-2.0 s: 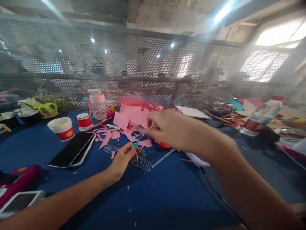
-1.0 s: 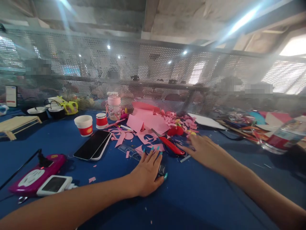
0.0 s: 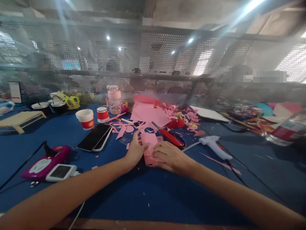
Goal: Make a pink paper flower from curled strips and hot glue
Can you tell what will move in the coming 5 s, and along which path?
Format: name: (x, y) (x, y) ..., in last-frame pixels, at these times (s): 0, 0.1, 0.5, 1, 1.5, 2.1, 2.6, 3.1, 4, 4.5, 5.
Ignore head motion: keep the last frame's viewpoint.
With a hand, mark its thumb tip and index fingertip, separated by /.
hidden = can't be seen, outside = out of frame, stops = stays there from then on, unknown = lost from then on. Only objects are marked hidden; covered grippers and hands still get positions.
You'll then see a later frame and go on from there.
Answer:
red utility knife: (168, 136) (168, 136) (167, 134) (181, 124) (178, 125) (181, 123) (181, 124) (166, 136) (174, 126) (177, 124) (181, 125)
clear plastic stencil ruler: (126, 144) (125, 143) (125, 143) (125, 143) (130, 150) (138, 159) (137, 167) (129, 126) (124, 139) (120, 147) (119, 147)
pink paper rectangle: (150, 148) (152, 150) (153, 151) (154, 148) (157, 147) (161, 140) (162, 138) (154, 164) (166, 142) (165, 140) (165, 139)
left hand: (150, 142)/(143, 131) (151, 144)/(147, 135) (156, 152)/(151, 136) (156, 150)/(152, 144) (156, 149)/(151, 136) (138, 156)/(139, 144) (142, 163)/(144, 147) (129, 122)/(130, 117) (139, 139)/(134, 130) (153, 148)/(151, 133) (151, 149)/(149, 134)
right hand: (154, 162)/(153, 159) (160, 143)/(160, 139) (167, 138)/(168, 136) (178, 130)/(174, 131) (164, 140)/(172, 140) (167, 134)/(174, 136) (168, 133)/(175, 135) (157, 153)/(164, 149) (169, 137)/(177, 136) (169, 135)/(177, 134) (168, 132)/(178, 134)

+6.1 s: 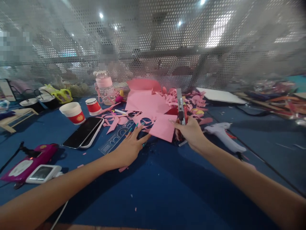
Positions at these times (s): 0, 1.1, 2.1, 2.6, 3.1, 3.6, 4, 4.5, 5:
red utility knife: (181, 109) (173, 115) (155, 131) (160, 126) (160, 128) (169, 117) stops
clear plastic stencil ruler: (118, 138) hidden hidden hidden (157, 153) (144, 159) (145, 159) (145, 161) (145, 163)
pink paper rectangle: (164, 127) (160, 135) (151, 164) (152, 166) (150, 179) (152, 174) stops
left hand: (139, 145)/(151, 135) (126, 132)/(127, 123) (111, 128)/(116, 120) (109, 119)/(120, 108) (138, 164)/(151, 155) (145, 181)/(153, 157) (151, 210)/(161, 169) (151, 202)/(160, 168) (148, 186)/(162, 170)
right hand: (166, 119)/(180, 123) (161, 126)/(172, 128) (153, 148)/(161, 142) (154, 148)/(158, 133) (155, 152)/(160, 146) (163, 123)/(170, 126) (165, 119)/(171, 127) stops

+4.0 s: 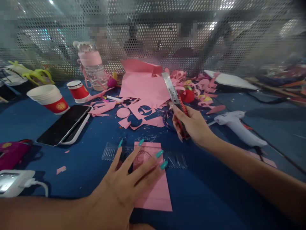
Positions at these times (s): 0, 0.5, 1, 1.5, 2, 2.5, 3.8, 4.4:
pink paper rectangle: (152, 178) (152, 177) (152, 177) (151, 174) stops
left hand: (153, 224)/(166, 171) (152, 209)/(164, 168) (148, 187)/(166, 170) (156, 197)/(166, 170) (156, 196)/(166, 170) (156, 198)/(166, 170) (154, 211)/(163, 167) (157, 213)/(164, 167)

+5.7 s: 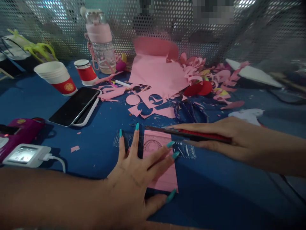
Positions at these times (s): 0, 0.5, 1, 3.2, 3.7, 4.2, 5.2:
red utility knife: (191, 135) (187, 136) (189, 133) hidden hidden (207, 93) (203, 102)
clear plastic stencil ruler: (154, 145) (154, 146) (155, 145) (155, 145) (155, 145) (155, 141) (124, 101)
pink paper rectangle: (160, 160) (160, 162) (160, 162) (161, 163) (162, 165) (160, 155) (129, 102)
narrow pink paper strip: hidden hidden hidden hidden (171, 129) (171, 129) (169, 114)
left hand: (169, 196)/(178, 157) (166, 197)/(176, 157) (167, 196)/(173, 153) (167, 194)/(175, 154) (170, 195)/(177, 153) (163, 177)/(176, 150) (125, 103)/(139, 90)

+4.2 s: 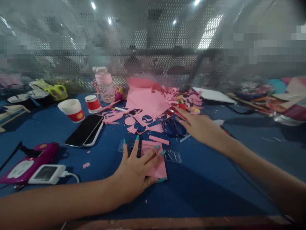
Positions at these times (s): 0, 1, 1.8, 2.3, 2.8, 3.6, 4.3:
clear plastic stencil ruler: (150, 151) (123, 123) (124, 126) stops
pink paper rectangle: (154, 161) (128, 123) stops
narrow pink paper strip: (159, 140) (156, 129) (158, 139) (157, 149) (152, 149) (150, 133) (153, 132)
left hand: (158, 179)/(164, 155) (125, 124)/(134, 115) (145, 149)/(153, 140) (146, 149)/(150, 145) (148, 148)/(153, 147) (142, 135)/(142, 143) (144, 136)/(144, 147)
right hand: (176, 120)/(175, 108) (158, 134)/(158, 133) (150, 147)/(156, 142) (147, 143)/(161, 145) (149, 139)/(157, 147) (158, 123)/(161, 132) (161, 121)/(162, 128)

